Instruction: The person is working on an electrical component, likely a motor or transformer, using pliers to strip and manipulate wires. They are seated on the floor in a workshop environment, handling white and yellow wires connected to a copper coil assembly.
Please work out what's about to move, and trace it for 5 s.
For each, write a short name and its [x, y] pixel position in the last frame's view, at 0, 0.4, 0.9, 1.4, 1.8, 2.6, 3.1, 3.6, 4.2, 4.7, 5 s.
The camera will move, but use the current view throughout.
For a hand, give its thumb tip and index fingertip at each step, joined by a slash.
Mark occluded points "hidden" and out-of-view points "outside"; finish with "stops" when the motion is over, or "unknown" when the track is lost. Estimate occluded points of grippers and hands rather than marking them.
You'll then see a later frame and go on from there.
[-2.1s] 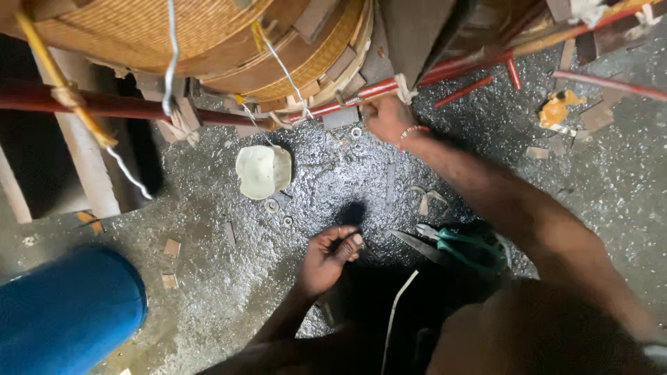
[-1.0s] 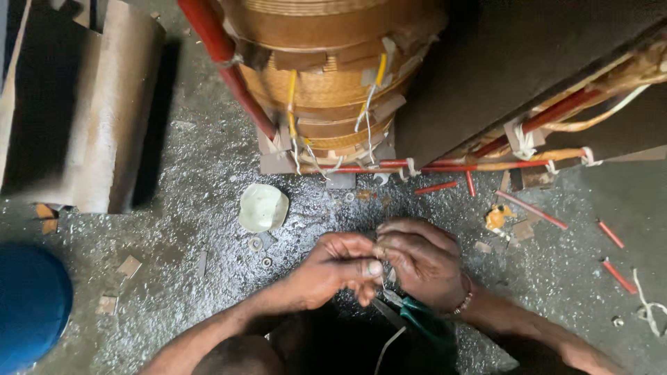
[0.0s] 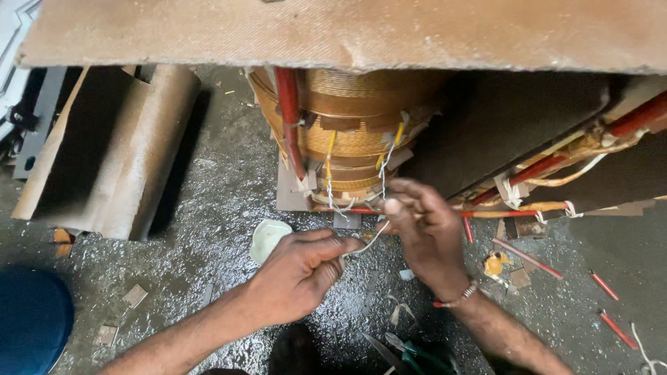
short bent white wire sleeve: [371, 240] [384, 195] [378, 196] [380, 195] [384, 185] [383, 189] [382, 190] stops
left hand: [335, 266]/[362, 245] [344, 227]/[363, 197] [364, 213]/[369, 184] [366, 212]/[378, 194] [352, 210]/[370, 185] [355, 210]/[382, 183] [356, 209]/[380, 180] [353, 205]/[376, 180] [348, 207]/[373, 184] [344, 205]/[370, 184] [342, 206]/[370, 180]
right hand: [395, 206]/[393, 188] [388, 203]/[387, 192] [383, 199]/[387, 184] [386, 198]/[392, 177] [391, 197]/[406, 172] [394, 197]/[396, 181] [396, 192]/[387, 195] [387, 203]/[396, 180] [392, 193]/[376, 189] [388, 191]/[378, 191] [395, 190]/[374, 196]

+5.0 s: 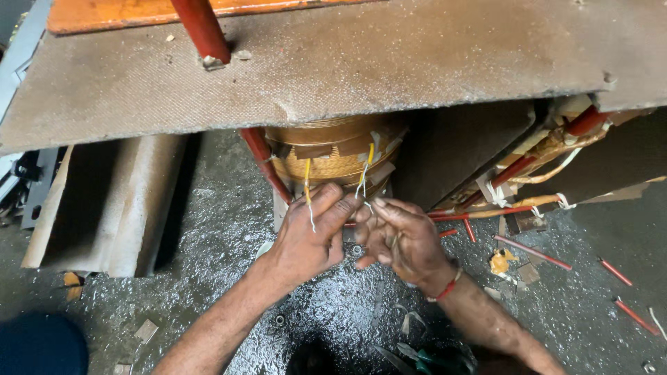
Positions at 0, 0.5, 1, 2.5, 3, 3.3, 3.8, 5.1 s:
green-handled cutting pliers: [421, 357] [421, 357] [421, 357] [423, 370] [417, 370] outside [413, 371] [422, 215]
left hand: [334, 223]/[358, 196] [335, 226]/[358, 200] [333, 226]/[357, 201] [357, 203]/[361, 212] [365, 199]/[364, 212] [363, 195]/[365, 208] [359, 200]/[362, 204] [375, 197]/[370, 202]
right hand: [384, 203]/[365, 210] [375, 205]/[370, 200] [375, 220]/[375, 200] outside/[429, 372] outside/[424, 363] outside/[405, 360] outside [419, 232]/[425, 221]

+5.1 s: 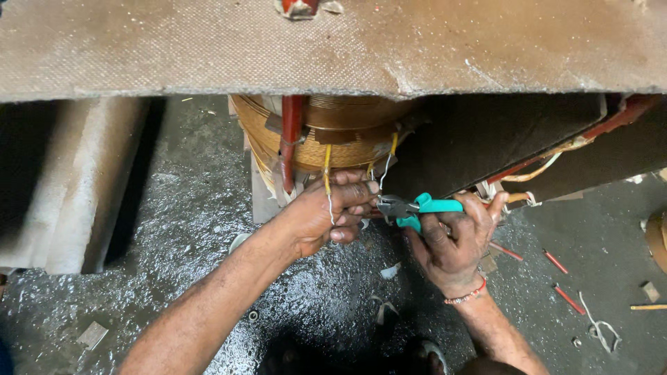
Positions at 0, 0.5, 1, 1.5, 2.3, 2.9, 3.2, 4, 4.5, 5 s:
green-handled cutting pliers: [419, 209] [399, 231] [399, 228] [394, 231] [393, 230] [448, 355] [428, 336] stops
short bent white wire sleeve: [375, 198] [380, 196] [382, 196] [383, 195] [385, 193] [373, 203] [367, 207] [361, 229] [351, 197] [350, 197]
left hand: [374, 189]/[368, 195] [370, 194]/[371, 197] [368, 191]/[372, 191] [372, 190]/[376, 196] [375, 190]/[380, 197] [350, 236]/[361, 218] [359, 229]/[376, 221] [341, 265]/[353, 257] [346, 199]/[348, 199] [344, 194]/[351, 198]
right hand: [408, 226]/[418, 214] [383, 245]/[400, 247] [380, 247]/[394, 232] [376, 249]/[389, 232] [364, 247]/[380, 238] [399, 315]/[392, 291] [385, 187]/[356, 182] [379, 210]/[376, 203] [369, 199]/[368, 190] [358, 206]/[354, 198]

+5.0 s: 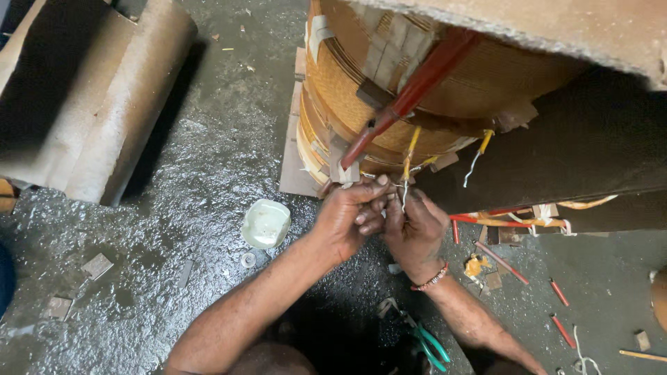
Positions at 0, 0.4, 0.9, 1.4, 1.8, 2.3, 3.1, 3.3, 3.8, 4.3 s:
green-handled cutting pliers: [423, 337] [423, 337] [417, 336] [418, 340] [412, 342] [411, 345] outside outside outside outside
short bent white wire sleeve: [394, 186] [384, 206] [390, 216] [397, 227] stops
left hand: [382, 181]/[388, 188] [367, 205]/[369, 215] outside outside [359, 373]/outside [355, 361]/[357, 366] [365, 344]/[366, 357] [367, 345]/[370, 356] [370, 350]/[372, 358] [382, 358]/[376, 374]
right hand: [394, 197]/[392, 189] [389, 220]/[388, 202] [418, 350]/[411, 332] outside/[356, 366] [399, 353]/[408, 333] [408, 360]/[421, 342] outside outside outside outside

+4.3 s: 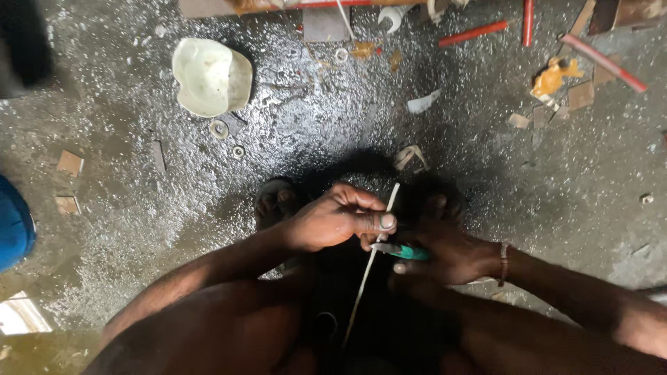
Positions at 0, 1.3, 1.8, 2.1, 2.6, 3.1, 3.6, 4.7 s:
green-handled cutting pliers: [407, 251] [419, 239] [406, 266] [400, 270] [402, 275] [441, 188] [424, 191] [424, 191]
long white insulating sleeve: [370, 260] [364, 296] [354, 273] [354, 277] [355, 282] [339, 322] [339, 322] hidden
short white sleeve piece: hidden [378, 265] [361, 236] [363, 237] [372, 243] [339, 175] [370, 133] [362, 59]
short white sleeve piece: hidden hidden hidden hidden hidden [347, 176] [381, 135] [377, 76]
left hand: [388, 221]/[385, 235] [376, 276]/[375, 280] [367, 241]/[365, 252] [369, 243]/[370, 252] [378, 249]/[375, 260] [341, 186]/[354, 184] [374, 151]/[388, 143] [371, 94]/[387, 67]
right hand: [402, 272]/[391, 242] [434, 248]/[418, 211] [411, 293]/[403, 276] [404, 293]/[404, 274] [399, 293]/[389, 264] [446, 194]/[448, 203] [390, 184]/[388, 178] [400, 136]/[403, 153]

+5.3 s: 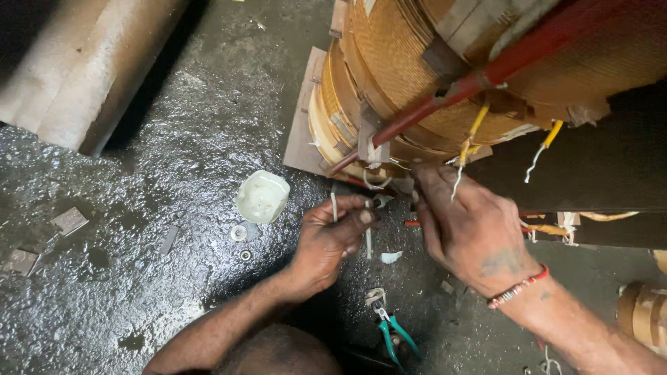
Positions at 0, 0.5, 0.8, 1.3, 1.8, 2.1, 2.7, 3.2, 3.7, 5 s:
short white sleeve piece: [335, 206] [336, 228] [340, 224] [341, 216] [339, 212] [348, 205] [348, 190] [352, 204] [359, 204] [360, 188]
short white sleeve piece: [368, 237] [368, 255] [370, 252] [370, 246] [370, 246] [375, 245] [387, 238] [385, 235] [384, 226] [384, 216]
left hand: [367, 219]/[368, 210] [362, 235]/[373, 228] [365, 231]/[377, 231] [372, 225]/[378, 226] [369, 225]/[372, 225] [378, 218]/[382, 211] [389, 208]/[389, 190] [375, 218]/[387, 224] [374, 219]/[392, 219] [383, 198]/[382, 202]
right hand: [423, 205]/[419, 177] [386, 207]/[374, 194] [381, 206]/[367, 204] [382, 205]/[367, 205] [381, 204]/[367, 201] [404, 195]/[376, 196] [406, 243]/[387, 250] [403, 247]/[390, 261] [415, 244]/[389, 262] [402, 243]/[380, 257]

